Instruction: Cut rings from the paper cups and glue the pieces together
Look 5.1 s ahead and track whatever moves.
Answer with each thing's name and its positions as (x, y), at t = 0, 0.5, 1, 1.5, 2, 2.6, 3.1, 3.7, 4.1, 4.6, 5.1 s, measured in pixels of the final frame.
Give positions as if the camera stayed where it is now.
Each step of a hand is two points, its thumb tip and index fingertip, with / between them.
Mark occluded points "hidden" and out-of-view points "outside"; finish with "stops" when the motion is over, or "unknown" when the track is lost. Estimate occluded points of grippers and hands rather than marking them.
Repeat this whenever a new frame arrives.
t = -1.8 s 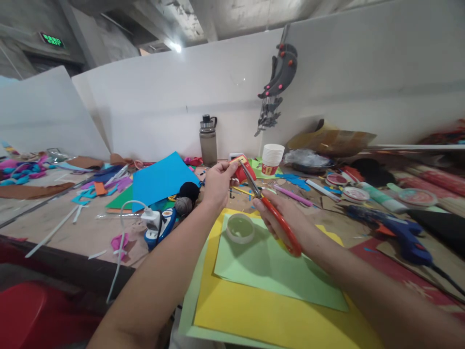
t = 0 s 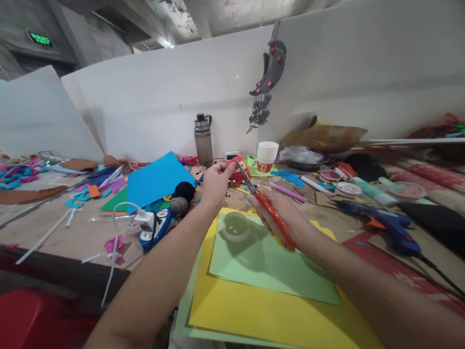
left hand: (239, 159)/(235, 167) (230, 157)/(230, 165) (237, 159)/(233, 167) (230, 158)/(228, 166) (232, 158)/(231, 166) (233, 159)/(230, 165) (229, 157)/(226, 164) (230, 157)/(228, 164) (230, 157)/(227, 164) (229, 155)/(226, 164) (233, 157)/(230, 164)

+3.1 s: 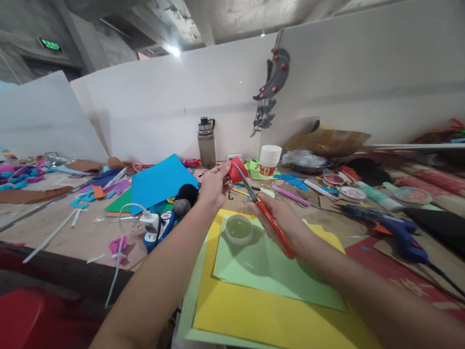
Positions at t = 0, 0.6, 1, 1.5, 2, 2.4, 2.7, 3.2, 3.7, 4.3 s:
red and yellow scissors: (262, 206) (263, 204) (260, 205) (262, 205) (262, 204) (263, 205) (261, 204) (263, 205) (266, 206) (283, 204)
red paper cup ring with gold print: (235, 171) (237, 168) (237, 169) (237, 168) (237, 167) (237, 168) (237, 169) (237, 169) (237, 171) (226, 181)
left hand: (234, 160)/(231, 167) (235, 160)/(232, 167) (234, 160)/(231, 167) (233, 158)/(231, 167) (238, 160)/(234, 167) (236, 160)/(232, 167) (235, 161)/(233, 167) (237, 162)/(233, 169) (239, 165)/(235, 170) (231, 170)/(227, 176)
right hand: (248, 204)/(257, 212) (247, 204)/(256, 210) (247, 206)/(256, 210) (248, 205)/(256, 210) (248, 204)/(256, 209) (248, 206)/(257, 211) (247, 206)/(256, 211) (249, 207)/(255, 210) (247, 202)/(255, 209) (258, 194)/(267, 209)

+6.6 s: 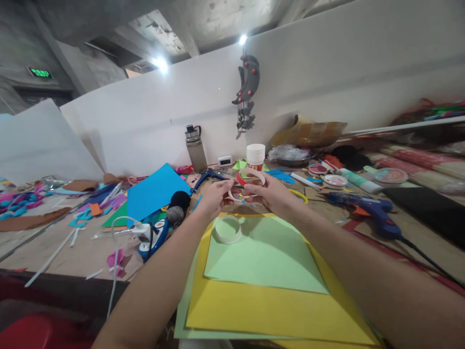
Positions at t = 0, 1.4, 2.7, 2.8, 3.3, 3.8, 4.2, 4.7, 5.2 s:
red paper cup ring with gold print: (234, 192) (231, 189) (255, 194) (257, 194) (283, 226) (286, 229) (284, 232) (279, 231) (273, 227)
red paper cup ring with white inside: (251, 178) (259, 226) (257, 226) (257, 226) (256, 225) (256, 224) (241, 224) stops
left hand: (237, 180)/(239, 183) (231, 180)/(228, 181) (248, 185)/(249, 182) (252, 189)/(253, 182) (261, 247)/(265, 210) (259, 252)/(268, 214) (238, 204)/(238, 211) (220, 216)/(225, 216) (220, 216)/(221, 215)
right hand: (244, 185)/(242, 172) (261, 240)/(249, 211) (263, 185)/(255, 188) (263, 191)/(259, 194) (286, 231)/(288, 240) (289, 241)/(272, 215) (287, 239)/(271, 219) (280, 239)/(266, 223) (278, 238)/(262, 206)

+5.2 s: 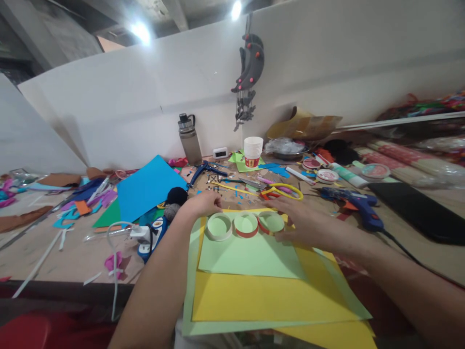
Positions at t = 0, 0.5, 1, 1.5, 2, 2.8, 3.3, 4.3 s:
red paper cup ring with gold print: (271, 223) (250, 213) (248, 221) (249, 188) (241, 182) (247, 189) stops
left hand: (219, 212)/(219, 211) (224, 211)/(219, 210) (224, 211)/(218, 211) (238, 182)/(242, 171) (235, 177)/(233, 176) (240, 180)/(238, 179) (245, 185)/(241, 180) (247, 190)/(244, 192)
right hand: (276, 234)/(261, 202) (253, 220)/(245, 197) (247, 229)/(237, 205) (254, 179)/(249, 180) (247, 183)/(245, 171) (242, 202)/(245, 173) (243, 197)/(246, 179) (252, 186)/(249, 182)

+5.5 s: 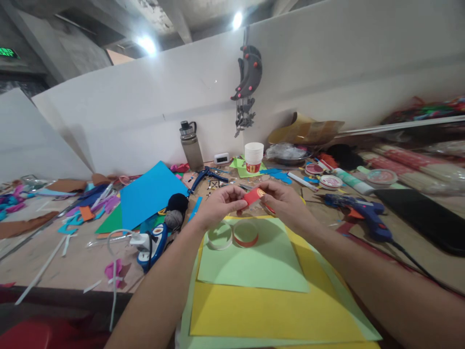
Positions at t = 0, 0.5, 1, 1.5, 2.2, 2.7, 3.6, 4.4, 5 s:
red paper cup ring with gold print: (254, 199) (253, 200) (251, 199) (251, 202) (245, 197) (251, 197) (250, 198) (249, 203) (248, 188)
left hand: (250, 204)/(246, 199) (251, 204)/(246, 192) (250, 198)/(249, 192) (247, 193)/(247, 192) (238, 183)/(238, 184) (250, 197)/(246, 200) (252, 201)/(249, 202) (252, 201)/(248, 203) (238, 183)/(234, 188)
right hand: (256, 193)/(252, 192) (252, 196)/(252, 198) (253, 195)/(251, 200) (259, 185)/(255, 199) (254, 190)/(251, 189) (256, 187)/(253, 185) (253, 196)/(253, 198) (251, 199)/(252, 204) (251, 192)/(257, 197)

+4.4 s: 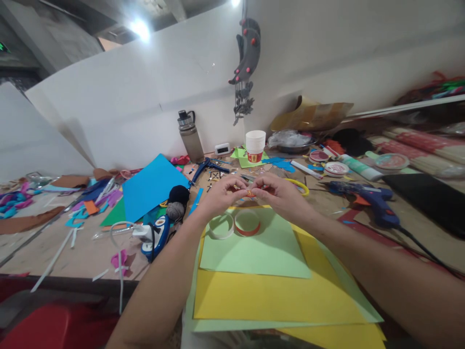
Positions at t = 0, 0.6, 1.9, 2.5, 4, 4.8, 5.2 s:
red and yellow scissors: (296, 185) (296, 185) hidden (255, 193) (269, 179) stops
red paper cup ring with gold print: (249, 193) (248, 178) (221, 172) (223, 170) (229, 176) (244, 185) (242, 181)
left hand: (252, 191)/(249, 193) (238, 173)/(234, 178) (221, 168)/(219, 169) (223, 170)/(222, 169) (230, 171)/(230, 175) (238, 174)/(235, 173) (241, 176)/(238, 181)

